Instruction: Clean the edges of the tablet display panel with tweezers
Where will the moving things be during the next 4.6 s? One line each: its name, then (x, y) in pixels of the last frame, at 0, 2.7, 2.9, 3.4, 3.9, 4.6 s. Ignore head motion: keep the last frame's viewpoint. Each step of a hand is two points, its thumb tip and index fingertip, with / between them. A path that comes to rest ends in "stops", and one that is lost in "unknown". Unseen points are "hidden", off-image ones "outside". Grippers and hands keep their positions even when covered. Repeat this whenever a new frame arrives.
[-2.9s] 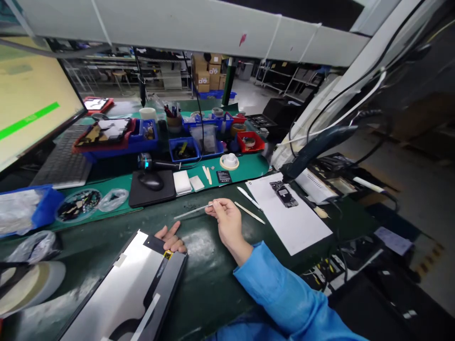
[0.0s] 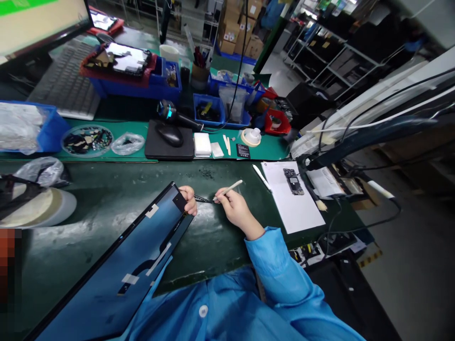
tablet display panel: (117, 275) (127, 256) (125, 257) (129, 255) stops
metal tweezers: (203, 199) (224, 172) (202, 193) (199, 195) stops
flat cream-colored stick: (229, 189) (236, 183) stops
left hand: (191, 197)/(185, 199) (165, 177)/(169, 178) (158, 173)/(158, 178) (157, 173)/(165, 176) (159, 175)/(169, 179) (155, 175)/(169, 177)
right hand: (218, 195)/(215, 197) (222, 176)/(214, 173) (198, 196)/(191, 189) (201, 196)/(195, 195) (200, 199)/(193, 199) (199, 200)/(192, 197)

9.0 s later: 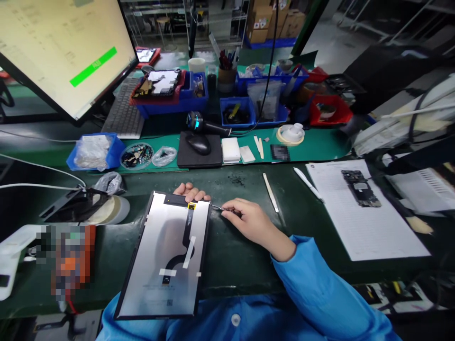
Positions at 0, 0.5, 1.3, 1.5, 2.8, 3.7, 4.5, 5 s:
metal tweezers: (224, 209) (224, 207) (223, 212) (223, 208) (222, 211) (222, 210) (220, 224) (222, 215)
left hand: (181, 182)/(197, 180) (182, 181)/(194, 186) (180, 181)/(197, 179) (181, 182)/(196, 180) (183, 183)/(187, 186) stops
right hand: (224, 211)/(220, 211) (224, 211)/(220, 210) (223, 214)/(219, 210) (224, 211)/(219, 211) (222, 213)/(218, 212) (222, 213)/(217, 213) (219, 229)/(215, 229) (221, 215)/(216, 212)

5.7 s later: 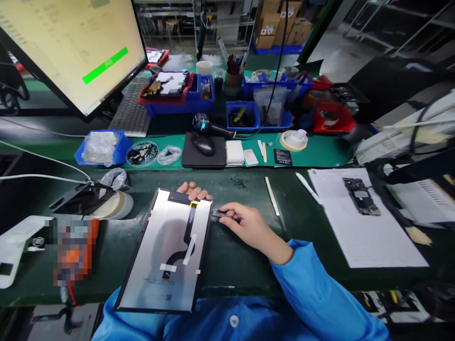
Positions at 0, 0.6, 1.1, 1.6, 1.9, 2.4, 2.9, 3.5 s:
metal tweezers: (224, 214) (223, 214) (224, 215) (222, 216) (223, 219) (218, 236) (212, 275) (207, 290)
right hand: (222, 216)/(219, 212) (222, 216)/(218, 217) (222, 218)/(218, 215) (221, 219)/(219, 217) (221, 220)/(218, 222) (217, 240)/(212, 239) (211, 279)/(208, 280) (207, 298)/(202, 298)

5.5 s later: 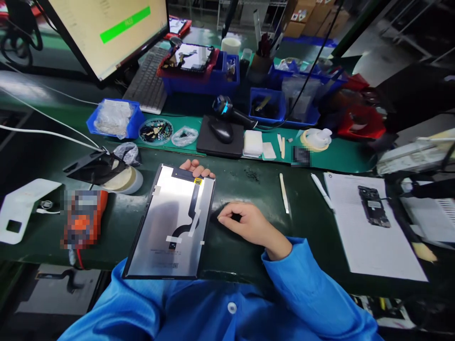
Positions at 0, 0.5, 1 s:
right hand: (221, 218)/(219, 221) (224, 240)/(228, 244) (214, 214)/(214, 218)

